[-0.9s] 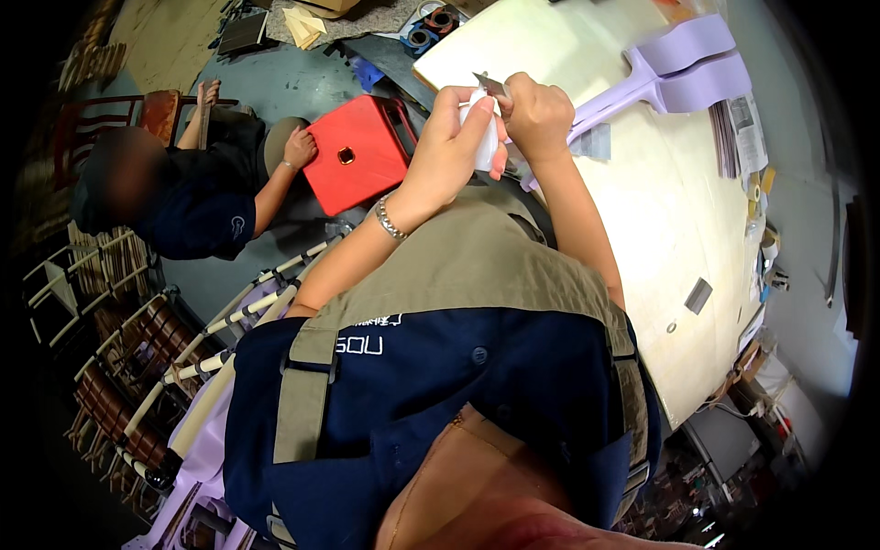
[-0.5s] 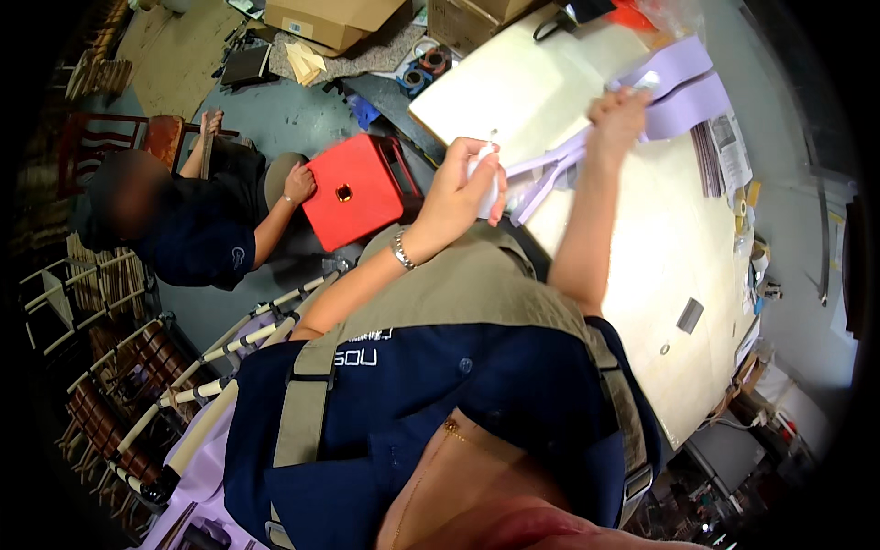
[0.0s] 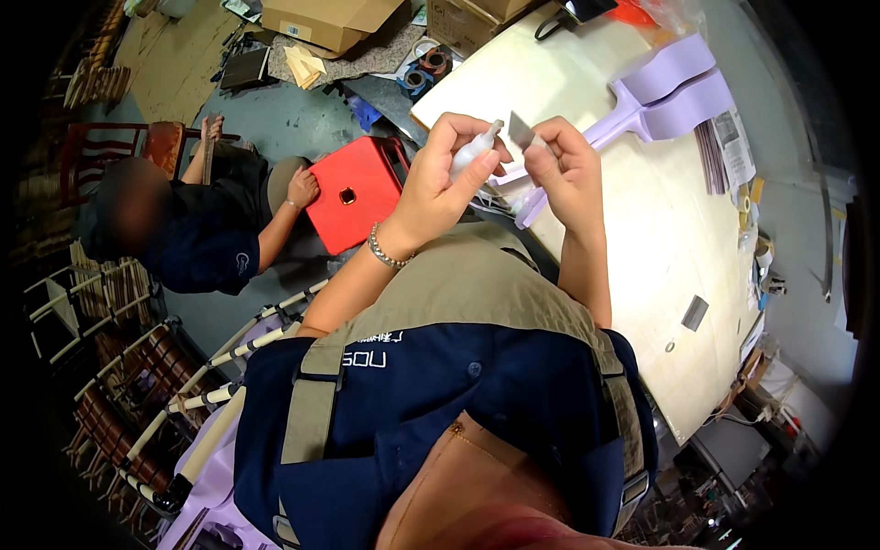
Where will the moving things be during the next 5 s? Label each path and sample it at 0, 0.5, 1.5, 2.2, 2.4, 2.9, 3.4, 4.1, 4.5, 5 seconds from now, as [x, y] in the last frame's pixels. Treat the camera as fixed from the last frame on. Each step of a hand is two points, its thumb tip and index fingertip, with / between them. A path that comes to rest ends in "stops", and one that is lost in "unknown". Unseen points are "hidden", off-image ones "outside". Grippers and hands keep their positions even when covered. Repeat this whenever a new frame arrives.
small white glue bottle: [470, 153] [452, 162] [446, 167] hidden hidden hidden hidden hidden hidden [436, 163]
flat metal scraper blade: [523, 132] [486, 156] [531, 129] [455, 170] [452, 168] [458, 143] [462, 154] [460, 160] [457, 162] [510, 135]
left hand: [493, 155]/[491, 134] [480, 169]/[474, 140] [480, 176]/[465, 168] [481, 198]/[463, 167] [479, 193]/[458, 170] [480, 160]/[467, 159] [486, 174]/[468, 156] [485, 186]/[465, 161] [480, 189]/[461, 161] [478, 172]/[447, 167]
right hand: [524, 150]/[527, 151] [502, 158]/[502, 165] [541, 125]/[524, 134] [482, 171]/[475, 182] [477, 170]/[469, 185] [482, 149]/[474, 169] [484, 153]/[476, 175] [483, 159]/[475, 182] [481, 161]/[473, 183] [528, 138]/[509, 165]

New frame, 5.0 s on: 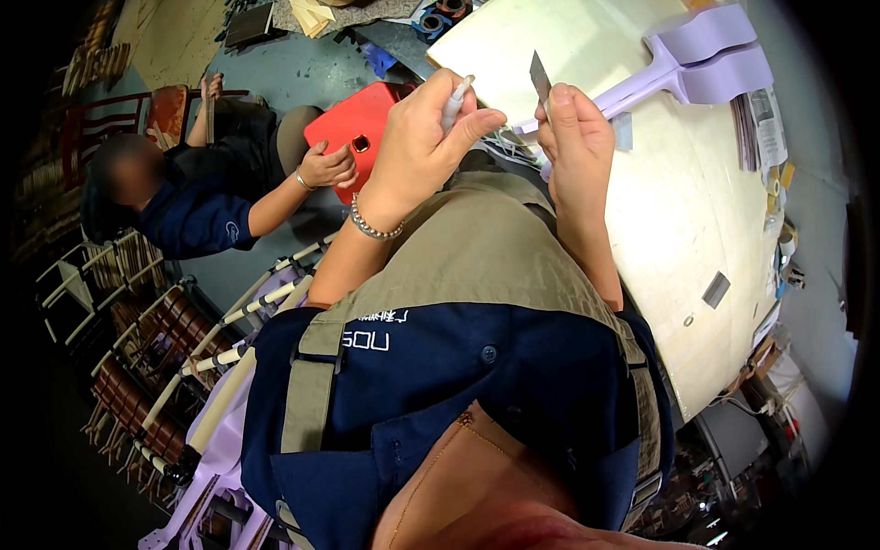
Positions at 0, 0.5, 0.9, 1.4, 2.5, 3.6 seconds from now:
small white glue bottle: [454, 106] [447, 139] [446, 140] [446, 140] [463, 125] [434, 125]
flat metal scraper blade: [540, 78] [471, 128] [465, 126] [462, 126] [529, 59] [480, 137]
left hand: [504, 118]/[467, 111] [499, 163]/[460, 112] [498, 164]/[462, 114] [495, 161]/[464, 119] [506, 138]/[471, 132] [486, 153]/[446, 118]
right hand: [563, 83]/[539, 112] [498, 120]/[488, 146] [492, 117]/[485, 144] [492, 118]/[484, 147] [553, 63]/[535, 95] [506, 123]/[502, 154]

